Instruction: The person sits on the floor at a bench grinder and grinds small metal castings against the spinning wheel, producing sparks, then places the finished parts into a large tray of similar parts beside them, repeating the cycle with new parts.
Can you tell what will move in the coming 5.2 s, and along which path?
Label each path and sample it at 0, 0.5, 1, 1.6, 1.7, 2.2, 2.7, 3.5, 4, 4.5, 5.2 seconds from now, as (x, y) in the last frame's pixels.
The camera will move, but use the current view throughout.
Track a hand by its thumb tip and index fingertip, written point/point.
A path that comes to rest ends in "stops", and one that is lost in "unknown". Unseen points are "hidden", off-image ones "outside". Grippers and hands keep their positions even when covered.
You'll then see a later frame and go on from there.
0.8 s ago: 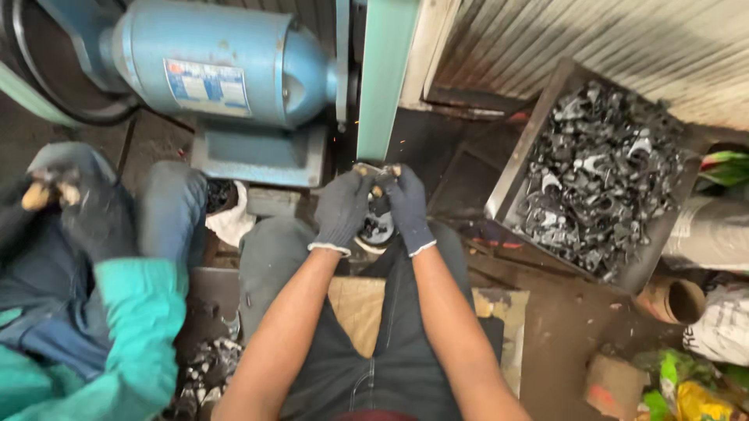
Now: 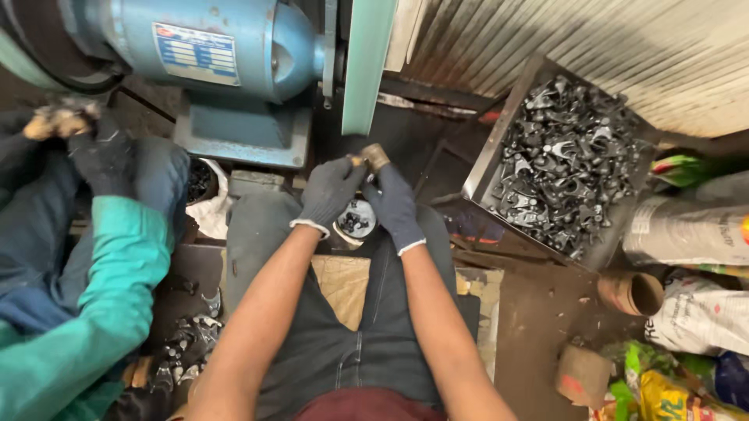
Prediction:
small forked metal casting: (367, 171) (363, 171) (354, 154) (355, 153) (354, 150) (353, 153) (375, 168) hidden hidden hidden hidden
small forked metal casting: hidden hidden hidden hidden hidden hidden hidden hidden (538, 172) (381, 197) (341, 152)
left hand: (365, 165)/(356, 167) (350, 173)/(355, 185) (352, 161)/(352, 163) (346, 148)/(347, 157) (355, 152)/(347, 152) (348, 161)/(356, 165) (363, 175)/(358, 186) (369, 184)/(361, 183) (384, 207)/(381, 204) (377, 205)/(373, 176) (336, 157)/(329, 164)
right hand: (365, 182)/(377, 163) (355, 193)/(352, 163) (353, 162)/(346, 155) (350, 161)/(345, 146) (351, 171)/(350, 147) (354, 159)/(346, 154) (376, 169)/(375, 155) (470, 171)/(493, 169) (514, 172)/(539, 169) (388, 202)/(409, 182) (347, 159)/(342, 161)

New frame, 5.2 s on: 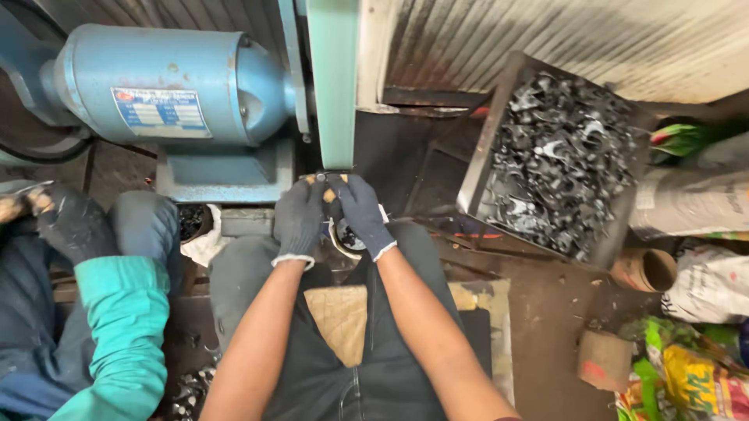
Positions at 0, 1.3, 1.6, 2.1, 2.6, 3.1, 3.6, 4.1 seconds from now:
small forked metal casting: (325, 179) (367, 192) (347, 191) (347, 182) (352, 191) (336, 181) (351, 180) (365, 180)
left hand: (321, 185)/(315, 191) (365, 194)/(353, 201) (343, 184)/(343, 185) (340, 182)/(336, 193) (341, 199)/(337, 196) (332, 188)/(325, 192) (347, 184)/(341, 194) (357, 183)/(353, 184)
right hand: (333, 186)/(328, 187) (378, 194)/(377, 184) (361, 190)/(360, 185) (354, 192)/(350, 194) (360, 188)/(353, 192) (346, 187)/(343, 186) (363, 180)/(359, 183) (374, 181)/(369, 181)

